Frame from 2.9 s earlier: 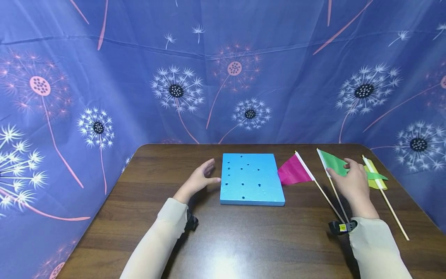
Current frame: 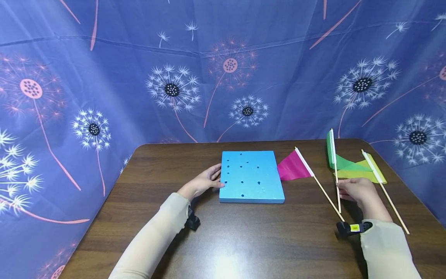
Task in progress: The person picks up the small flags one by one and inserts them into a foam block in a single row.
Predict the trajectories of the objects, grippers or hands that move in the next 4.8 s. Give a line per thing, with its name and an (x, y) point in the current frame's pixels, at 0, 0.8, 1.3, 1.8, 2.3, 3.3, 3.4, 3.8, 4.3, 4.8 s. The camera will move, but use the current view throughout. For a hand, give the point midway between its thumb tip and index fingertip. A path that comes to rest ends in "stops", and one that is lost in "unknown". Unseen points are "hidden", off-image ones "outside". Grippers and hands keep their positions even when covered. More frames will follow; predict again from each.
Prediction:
green flag on a stick: (334, 159) (321, 140) (313, 135) (304, 129) (296, 125) (275, 115) (273, 115) (264, 116) (250, 118) (243, 123)
right hand: (345, 188) (335, 173) (325, 167) (316, 161) (308, 157) (285, 147) (283, 147) (272, 149) (256, 151) (250, 155)

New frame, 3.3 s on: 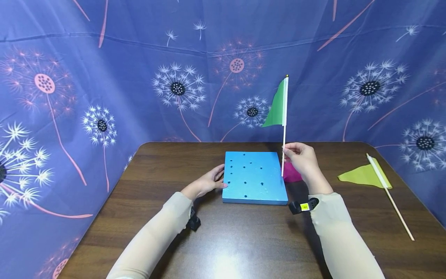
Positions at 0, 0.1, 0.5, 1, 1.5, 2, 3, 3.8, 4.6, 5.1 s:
green flag on a stick: (281, 116) (278, 116) (270, 117) (256, 119) (248, 124) (243, 127) (239, 130) stops
right hand: (290, 149) (287, 149) (277, 150) (261, 152) (255, 155) (251, 158) (249, 161) (250, 161) (253, 160) (262, 160)

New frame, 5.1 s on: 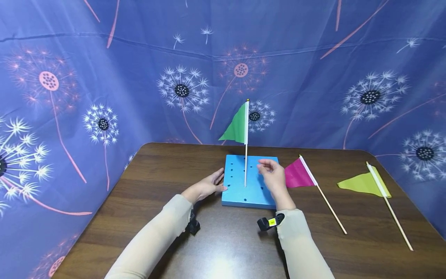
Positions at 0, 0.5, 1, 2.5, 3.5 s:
right hand: (264, 164) (274, 163) (284, 164) (338, 178) (384, 185)

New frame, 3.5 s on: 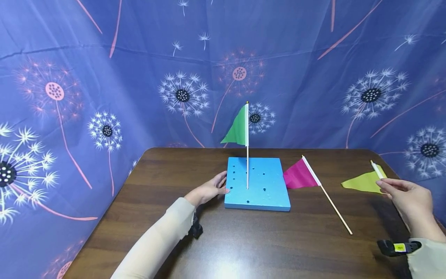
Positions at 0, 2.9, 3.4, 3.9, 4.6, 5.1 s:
yellow flag on a stick: (373, 182) hidden hidden (363, 153) (349, 140) (341, 134)

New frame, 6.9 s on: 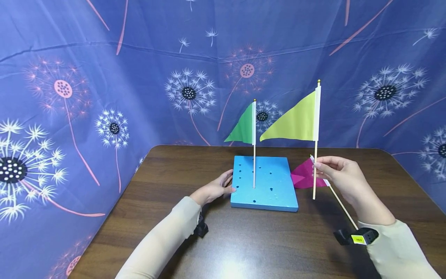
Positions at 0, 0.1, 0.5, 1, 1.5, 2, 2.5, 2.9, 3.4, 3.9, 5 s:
yellow flag on a stick: (305, 127) (303, 127) (299, 124) (289, 125) (284, 128) (282, 134) (280, 135) (277, 136) stops
right hand: (320, 165) (317, 163) (307, 161) (295, 160) (288, 161) (287, 164) (284, 164) (283, 165) (282, 166) (284, 165) (311, 165)

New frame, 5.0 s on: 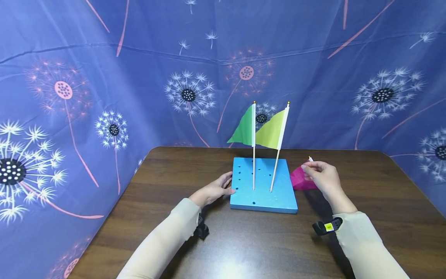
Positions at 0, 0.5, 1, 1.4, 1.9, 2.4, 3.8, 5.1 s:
pink flag on a stick: (304, 180) (304, 180) (304, 180) (304, 180) (317, 176) (320, 176) (335, 163) (336, 140)
right hand: (310, 167) (325, 170) (336, 179) (339, 186) (344, 201) (349, 208) (358, 199) (348, 181)

